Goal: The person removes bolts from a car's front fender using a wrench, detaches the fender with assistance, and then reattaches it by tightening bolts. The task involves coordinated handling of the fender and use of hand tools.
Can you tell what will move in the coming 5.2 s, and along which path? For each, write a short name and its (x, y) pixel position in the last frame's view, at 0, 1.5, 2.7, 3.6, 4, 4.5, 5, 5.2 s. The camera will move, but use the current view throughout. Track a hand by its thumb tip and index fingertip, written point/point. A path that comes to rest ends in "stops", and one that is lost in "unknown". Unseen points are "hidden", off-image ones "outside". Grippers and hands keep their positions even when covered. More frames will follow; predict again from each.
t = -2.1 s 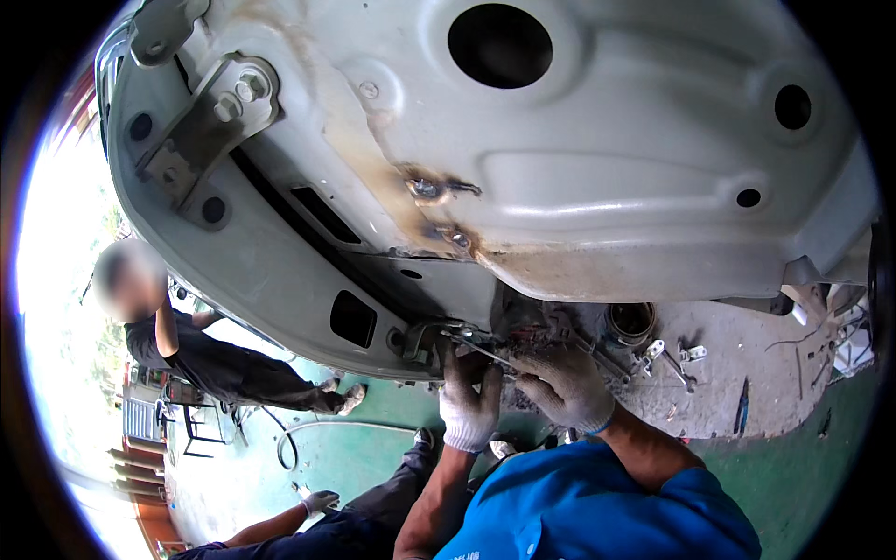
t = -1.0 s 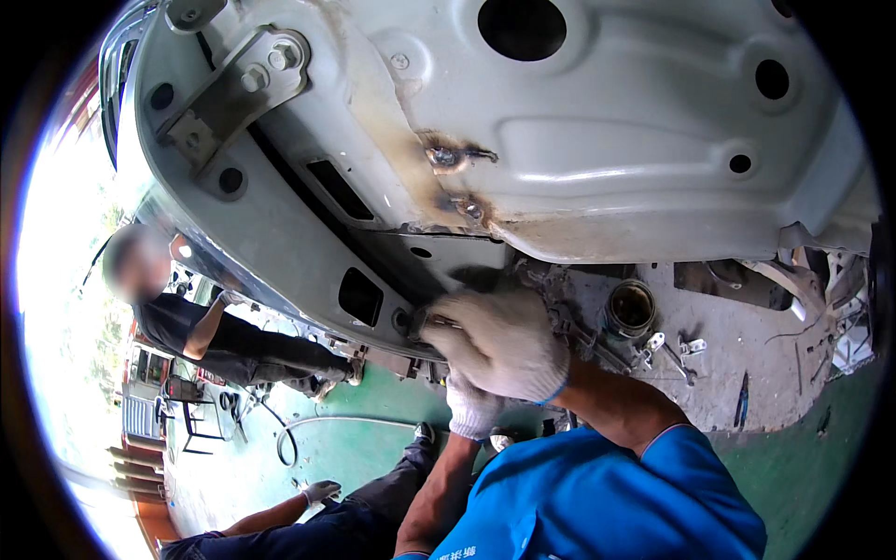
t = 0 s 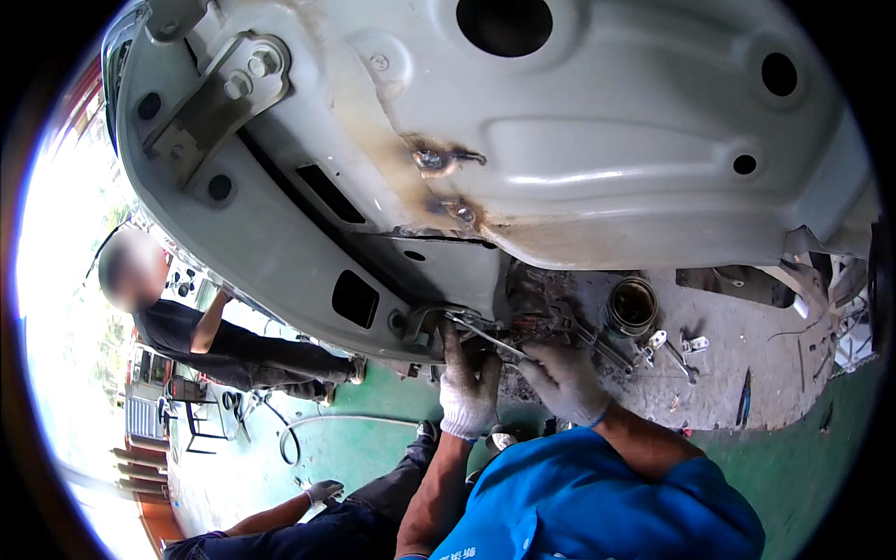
silver wrench: (487, 337) hidden (591, 380) (598, 387) (601, 383) (595, 375) (591, 380) hidden
left hand: (490, 363)/(442, 321) (487, 363)/(466, 343) (448, 310)/(439, 304) (460, 300)/(452, 294) (464, 294)/(457, 289) (466, 294)/(461, 286) (469, 293)/(468, 282) (472, 290)/(470, 281)
right hand: (520, 365)/(517, 345) (414, 347)/(430, 329) (601, 351)/(602, 347) (597, 358)/(602, 350) (600, 358)/(605, 349) (592, 354)/(598, 344) (584, 358)/(589, 346) (582, 361)/(586, 352)

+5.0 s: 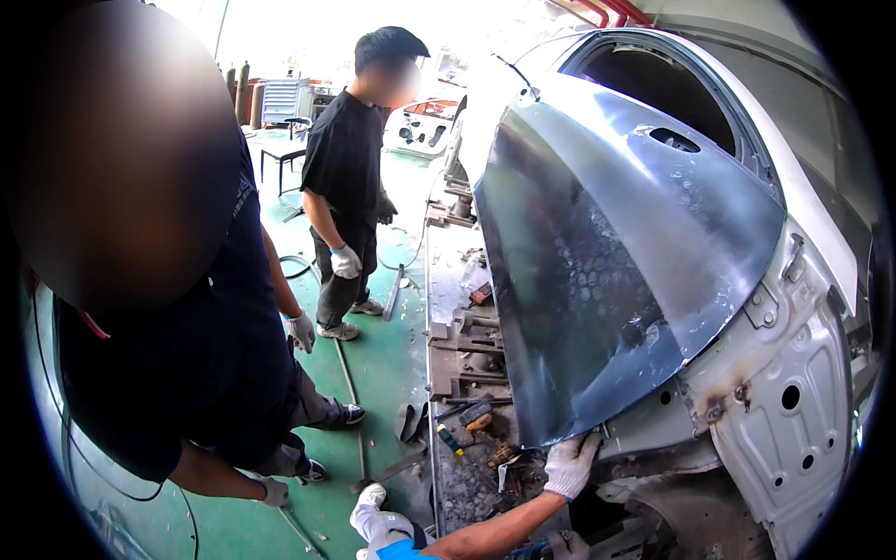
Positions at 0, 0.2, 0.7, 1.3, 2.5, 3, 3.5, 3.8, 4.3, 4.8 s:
silver wrench: (529, 550) hidden hidden hidden (499, 559) outside outside outside outside hidden
dark car door panel: (616, 245) (616, 245) (616, 245) (636, 259) (608, 276) (610, 270) (615, 269) (608, 260) (596, 262) (596, 263)
left hand: (595, 435)/(595, 430) (596, 436)/(594, 432) (593, 435)/(591, 430) (586, 430)/(582, 424) (580, 430)/(574, 415) (584, 431)/(579, 414) (583, 430)/(580, 411) (587, 430)/(584, 411) (578, 428)/(576, 407) (578, 425)/(575, 405)
right hand: (551, 536)/(555, 537) (548, 536)/(550, 537) (539, 538)/(542, 537) (523, 536)/(525, 535) (522, 549)/(517, 554) (514, 553)/(511, 556) outside outside outside outside

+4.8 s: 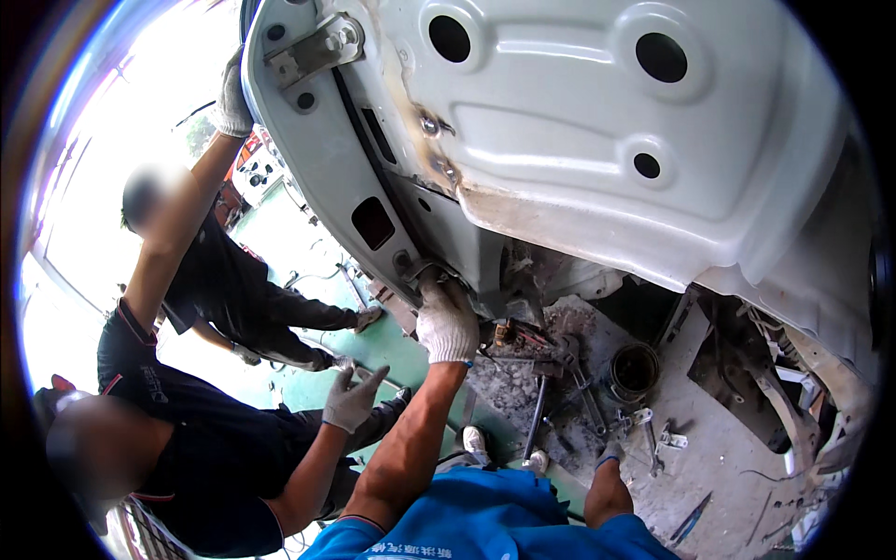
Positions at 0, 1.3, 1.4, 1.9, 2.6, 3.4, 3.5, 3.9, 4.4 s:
dark car door panel: (319, 161) (317, 172) (331, 162) (345, 165) (333, 171) (336, 172) (336, 173) stops
left hand: (451, 279)/(435, 265) (449, 279)/(435, 265) (453, 278)/(436, 264) (459, 277)/(446, 268) (451, 283)/(437, 272) (455, 279)/(441, 267) (455, 280)/(441, 267) (459, 280)/(440, 265) (470, 378)/(459, 352)
right hand: (611, 437)/(610, 439) (562, 422)/(559, 418) (516, 381)/(514, 363) (522, 375)/(521, 375) (578, 461)/(578, 464) (573, 461)/(573, 463) (573, 462)/(573, 464) (572, 459)/(573, 463) (530, 406)/(534, 400)

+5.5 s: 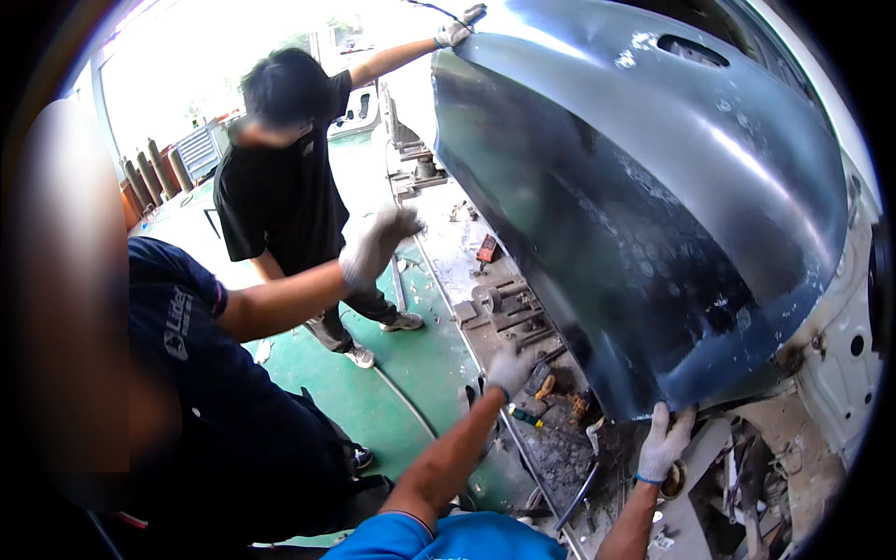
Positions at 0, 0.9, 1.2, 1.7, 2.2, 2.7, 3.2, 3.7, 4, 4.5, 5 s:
dark car door panel: (651, 203) (611, 199) (556, 185) (532, 144) (547, 116) (546, 122) (557, 171) (502, 131) (472, 118) (481, 102) (486, 88)
left hand: (524, 351)/(518, 350) (480, 370)/(477, 376) (442, 219)/(433, 225) (446, 151)/(437, 154) (437, 146)/(430, 151) (437, 153)/(432, 162) unknown
right hand: (661, 404)/(677, 392) (659, 412)/(674, 400) (615, 333)/(629, 324) (521, 172)/(533, 167) (457, 104)/(466, 100) (411, 97)/(419, 94) (397, 119)/(405, 115) (436, 112)/(445, 110) (544, 149)/(559, 156) (596, 285)/(607, 305) (498, 197)/(525, 232)

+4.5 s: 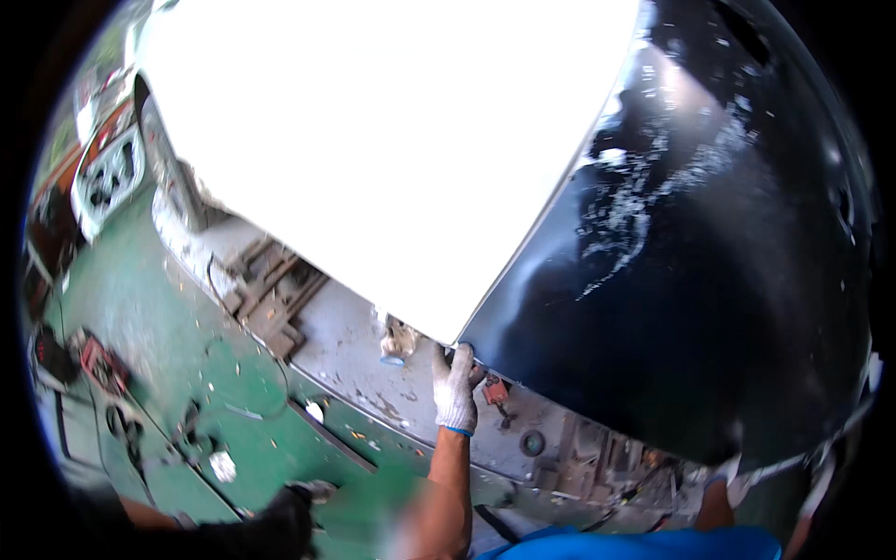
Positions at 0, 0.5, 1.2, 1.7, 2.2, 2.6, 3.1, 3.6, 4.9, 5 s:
dark car door panel: (686, 273) (721, 276) (698, 311) (704, 306) (659, 309) (652, 280) (686, 302) (686, 287) (716, 273) (717, 266)
left hand: (463, 345)/(451, 332) (450, 341)/(452, 338) (465, 345)/(457, 337) (468, 343)/(463, 339) (527, 368)/(520, 374) (567, 382)/(556, 393) (626, 410)/(605, 410) (511, 356)/(497, 352) (532, 369)/(503, 360) (530, 368)/(504, 359)
right hand: (740, 428)/(733, 427) (706, 427)/(713, 434) (657, 485)/(654, 479) (612, 493)/(609, 488) outside outside outside outside (611, 516)/(608, 516) (559, 531)/(555, 531)

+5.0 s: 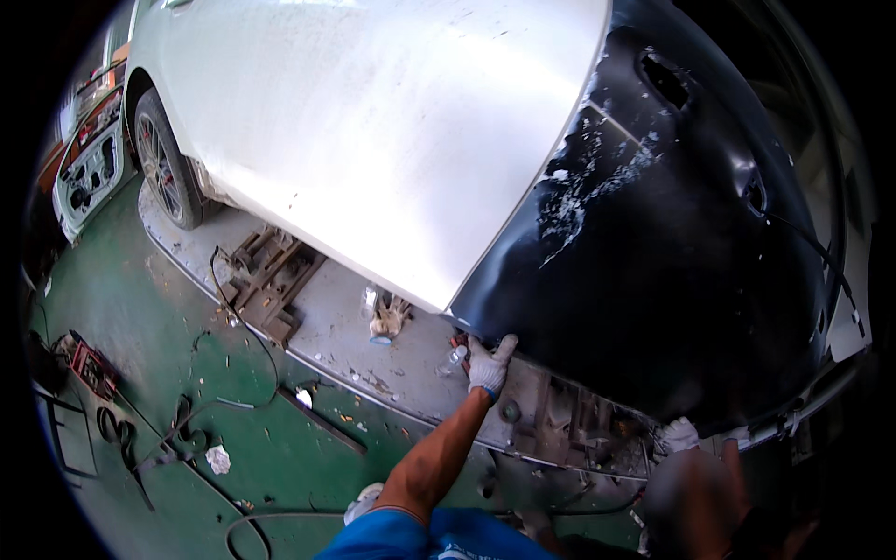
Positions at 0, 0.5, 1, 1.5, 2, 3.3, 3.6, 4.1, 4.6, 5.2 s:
dark car door panel: (665, 252) (663, 266) (648, 276) (652, 265) (660, 268) (659, 266) (654, 257) (642, 265) (648, 282) (692, 320)
left hand: (509, 337)/(486, 331) (517, 341)/(481, 333) (515, 339)/(491, 330) (508, 335)/(489, 333) (468, 319)/(466, 320) (432, 305)/(437, 302) (428, 304)/(440, 307) (451, 324)/(445, 311) (458, 308)/(463, 313) (489, 410)/(483, 411)
right hand: (542, 492)/(538, 492) (490, 509)/(488, 511) (485, 522)/(483, 526) (484, 527)/(484, 532) (488, 528)/(490, 534) (496, 507)/(493, 505) (491, 506)/(488, 509) (489, 553)/(492, 558) (478, 546)/(482, 546) outside

